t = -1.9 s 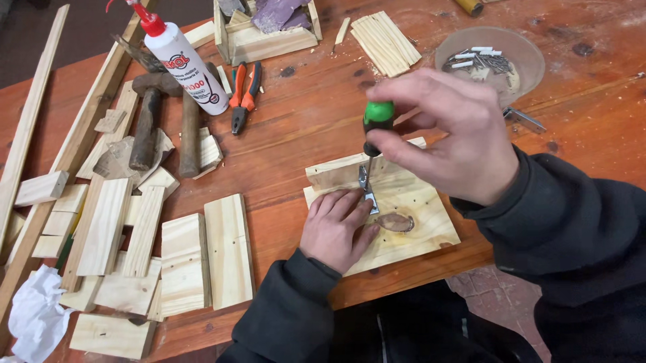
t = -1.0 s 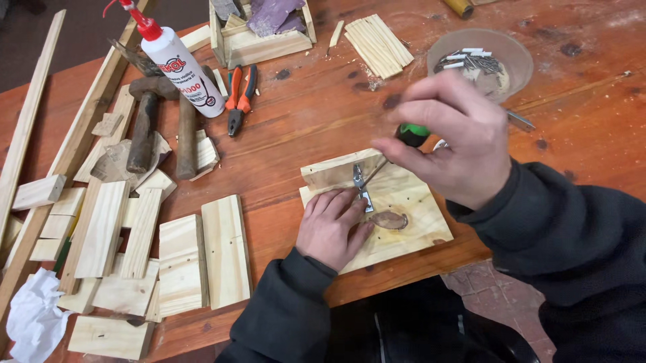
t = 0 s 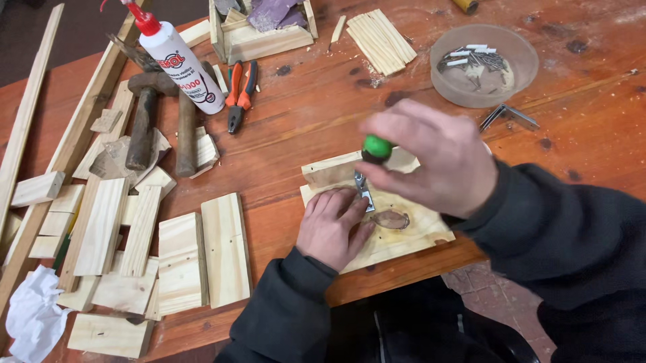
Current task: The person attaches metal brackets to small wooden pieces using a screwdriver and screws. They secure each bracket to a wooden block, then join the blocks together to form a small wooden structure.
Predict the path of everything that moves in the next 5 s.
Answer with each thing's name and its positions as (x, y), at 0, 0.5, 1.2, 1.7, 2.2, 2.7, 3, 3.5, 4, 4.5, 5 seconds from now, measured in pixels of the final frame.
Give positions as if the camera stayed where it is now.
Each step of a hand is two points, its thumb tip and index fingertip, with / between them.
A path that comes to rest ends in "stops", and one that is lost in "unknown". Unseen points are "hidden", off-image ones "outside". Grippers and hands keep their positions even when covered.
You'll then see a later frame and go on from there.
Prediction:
green and black screwdriver: (373, 158) (393, 134) (395, 151) (382, 149) (374, 151) (368, 141) (375, 125) (388, 133) (386, 148) (378, 163) (553, 189)
right hand: (353, 166)/(365, 126) (409, 119)/(397, 68) (388, 133)/(425, 126) (376, 163)/(367, 126) (369, 156)/(353, 119) (367, 143)/(344, 102) (364, 121)/(368, 81) (402, 123)/(384, 75) (375, 159)/(383, 107) (354, 162)/(377, 142) (588, 207)/(621, 179)

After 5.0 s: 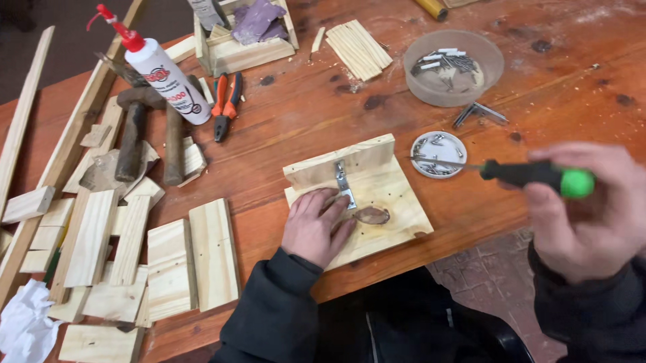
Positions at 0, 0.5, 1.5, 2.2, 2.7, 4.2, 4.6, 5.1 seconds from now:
green and black screwdriver: (505, 172) (432, 193) (428, 182) stops
left hand: (354, 219)/(347, 196) (354, 222)/(349, 198) (344, 206)/(350, 196) stops
right hand: (535, 186)/(561, 158) (438, 216)/(452, 210) (426, 151)/(420, 147) (357, 197)/(349, 196) (356, 200)/(354, 201) (352, 202)/(354, 200) (350, 204)/(355, 203) (352, 202)/(360, 203)

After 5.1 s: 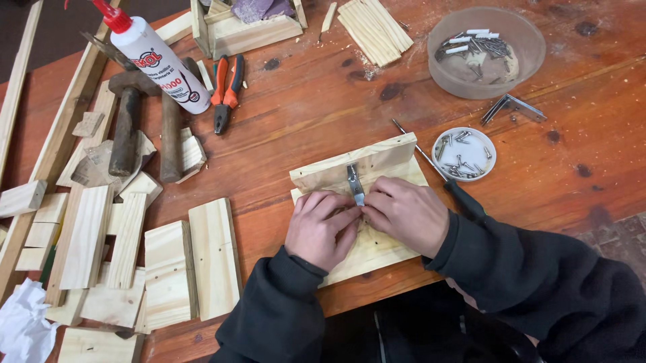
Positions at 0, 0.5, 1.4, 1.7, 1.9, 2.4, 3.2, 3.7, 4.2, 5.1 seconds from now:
green and black screwdriver: (451, 187) (451, 187) (458, 186) (556, 119) (527, 138) (399, 145) (364, 155) (352, 153) (357, 152) (383, 154)
left hand: (357, 219)/(360, 213) (359, 219)/(359, 212) (366, 218)/(359, 210) (370, 213)/(363, 204) (367, 214)/(365, 205) stops
right hand: (366, 208)/(375, 209) (365, 210)/(370, 206) (461, 204)/(472, 189) (586, 115)/outside (545, 132)/outside (402, 129)/(423, 65) (371, 146)/(362, 79) (362, 134)/(332, 84) (363, 146)/(342, 100) (363, 152)/(396, 99)

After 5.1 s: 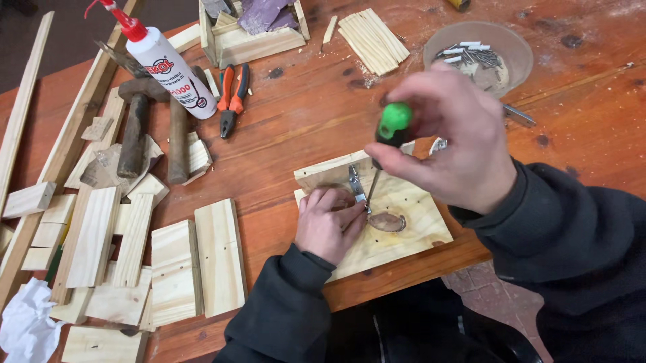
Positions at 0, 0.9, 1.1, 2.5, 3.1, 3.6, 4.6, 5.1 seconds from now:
green and black screwdriver: (384, 149) (391, 162) (380, 158) (365, 164) (365, 166) (364, 163) (359, 162) (365, 167)
right hand: (365, 147)/(395, 98) (394, 157)/(403, 112) (354, 154)/(388, 114) (374, 150)/(354, 112) (372, 159)/(356, 119) (363, 159)/(357, 118) (339, 162)/(347, 119) (349, 168)/(364, 142)

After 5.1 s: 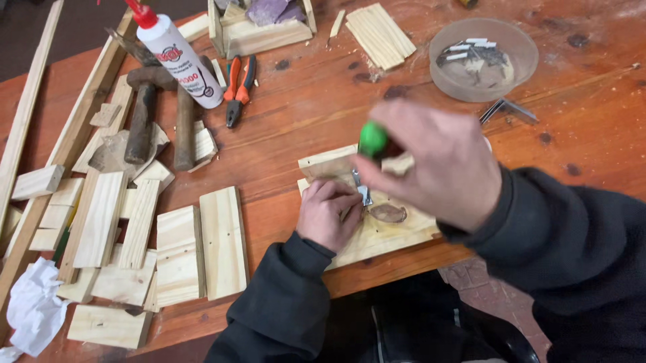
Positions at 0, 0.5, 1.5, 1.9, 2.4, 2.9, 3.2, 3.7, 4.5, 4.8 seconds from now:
green and black screwdriver: (370, 153) (377, 142) (375, 145) (377, 143) (371, 147) (366, 144) (371, 144) (406, 148) (464, 176) (444, 171)
L-shaped wooden assembly with bracket: (374, 197) (375, 194) (374, 195) (373, 196) (371, 195) (374, 195) (373, 192) (374, 194) (352, 169) (339, 150)
small metal screw: (368, 202) (368, 202) (367, 202) (366, 203) (367, 202) (367, 201) (366, 201) (366, 201) (345, 174) (341, 171)
left hand: (362, 203)/(363, 200) (361, 201)/(363, 197) (361, 201)/(363, 196) (360, 202)/(362, 198) (361, 202)/(363, 197) (362, 203)/(363, 197) (360, 202)/(362, 198) (371, 206)/(361, 198) (356, 203)/(340, 166) (345, 184)/(327, 152)
right hand: (354, 154)/(370, 129) (374, 136)/(364, 91) (366, 141)/(361, 102) (354, 139)/(369, 112) (359, 145)/(370, 112) (354, 149)/(351, 100) (353, 146)/(370, 95) (403, 160)/(422, 99) (463, 196)/(491, 198) (450, 191)/(463, 184)

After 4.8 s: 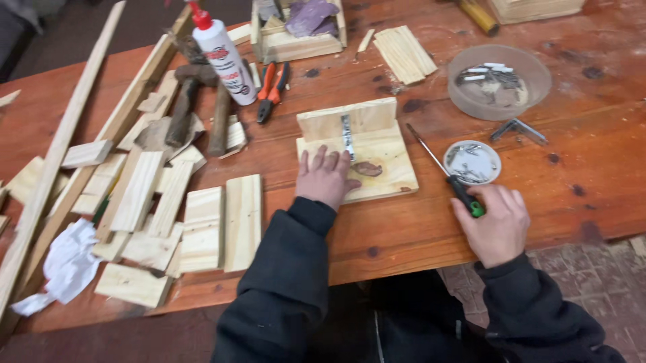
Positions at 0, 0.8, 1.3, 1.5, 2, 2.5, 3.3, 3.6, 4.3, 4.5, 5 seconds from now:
small metal screw: (358, 169) (352, 157) stops
flat wooden block with pilot holes: (243, 222) (236, 227) (253, 247) (265, 261) (410, 221) (444, 179) (444, 179) (444, 179) (391, 203) (383, 216) (373, 222)
metal L-bracket: (516, 123) (516, 123) (516, 123) (516, 123) (516, 123) (516, 123) (538, 143) (443, 179) (410, 225) (406, 237) (391, 221)
left hand: (359, 185)/(346, 154) (285, 264)/(251, 255) (282, 278)/(249, 262) (291, 285)/(264, 268) (381, 248)/(376, 223) (475, 232)/(459, 206) (501, 185)/(490, 161) (413, 192)/(412, 196) (376, 238)/(369, 212) (369, 246)/(359, 236) (369, 249)/(356, 240)
right hand: (457, 201)/(470, 194) (291, 256)/(295, 246) (299, 249)/(293, 224) (301, 250)/(294, 224) (419, 234)/(428, 217) (539, 160)/(557, 147) (563, 158)/(564, 153) (470, 194)/(471, 187) (415, 232)/(416, 216) (411, 242)/(413, 226) (398, 225)/(393, 213)

